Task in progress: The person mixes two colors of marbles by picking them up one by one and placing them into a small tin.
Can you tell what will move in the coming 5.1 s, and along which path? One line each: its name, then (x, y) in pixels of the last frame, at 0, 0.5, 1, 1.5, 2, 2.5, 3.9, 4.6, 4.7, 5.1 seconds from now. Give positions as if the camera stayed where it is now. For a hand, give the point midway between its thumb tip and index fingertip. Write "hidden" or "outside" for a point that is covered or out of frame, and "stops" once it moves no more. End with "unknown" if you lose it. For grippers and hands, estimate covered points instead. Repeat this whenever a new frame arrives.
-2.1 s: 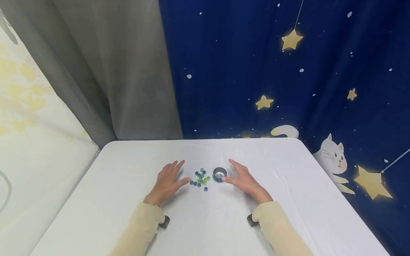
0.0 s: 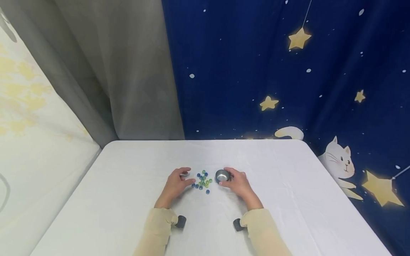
blue glass marble: (193, 186) (193, 186) (193, 186) (193, 186) (192, 185) (191, 182) (201, 172) (208, 168) (209, 169) (212, 168)
left hand: (188, 175) (190, 178) (190, 181) (188, 185) (189, 186) (188, 183) (197, 171) (205, 168) (205, 168) (208, 167)

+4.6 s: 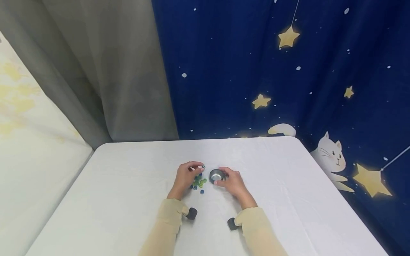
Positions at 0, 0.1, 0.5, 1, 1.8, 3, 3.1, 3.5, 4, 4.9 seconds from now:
left hand: (200, 167) (200, 168) (203, 167) (207, 167) (210, 167) (192, 166) (191, 166) (187, 168) (188, 172) (188, 175)

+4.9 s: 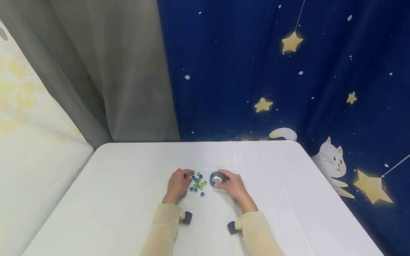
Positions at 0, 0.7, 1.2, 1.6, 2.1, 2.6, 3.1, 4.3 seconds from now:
dark blue glass marble: (193, 177) (193, 176) (192, 173) (192, 167) (195, 164) (200, 164) (204, 164) (212, 165)
left hand: (188, 176) (189, 177) (188, 174) (188, 168) (190, 165) (195, 165) (200, 165) (208, 166)

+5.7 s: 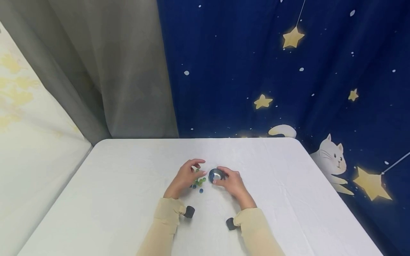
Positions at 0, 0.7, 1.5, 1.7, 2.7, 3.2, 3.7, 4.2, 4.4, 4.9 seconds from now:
blue glass marble: (190, 185) (190, 185) (190, 185) (190, 185) (190, 185) (190, 185) (191, 182) (192, 176) (193, 173) (196, 170)
left hand: (201, 168) (193, 180) (189, 183) (188, 183) (187, 186) (186, 186) (187, 184) (187, 178) (188, 175) (192, 172)

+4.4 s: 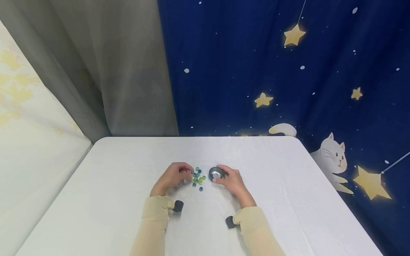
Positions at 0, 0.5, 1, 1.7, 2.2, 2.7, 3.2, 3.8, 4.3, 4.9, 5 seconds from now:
blue glass marble: (193, 171) (196, 169) (199, 165) (205, 163) (209, 164) (211, 164) hidden hidden hidden hidden hidden
left hand: (188, 174) (191, 170) (195, 166) (201, 164) (205, 164) (208, 165) (207, 165) (204, 166) (197, 167) (193, 171) (192, 173)

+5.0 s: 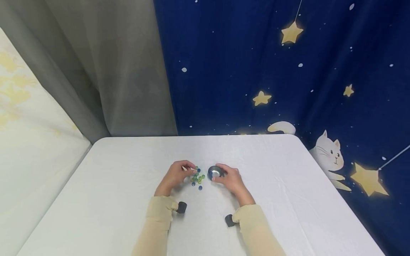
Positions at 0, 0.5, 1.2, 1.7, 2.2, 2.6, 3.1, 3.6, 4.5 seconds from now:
green glass marble: (192, 180) (192, 180) (192, 180) (193, 179) (193, 178) (193, 177) (194, 174) (196, 167) (203, 163)
left hand: (191, 171) (189, 176) (188, 179) (189, 179) (188, 179) (188, 178) (189, 175) (191, 168) (199, 164)

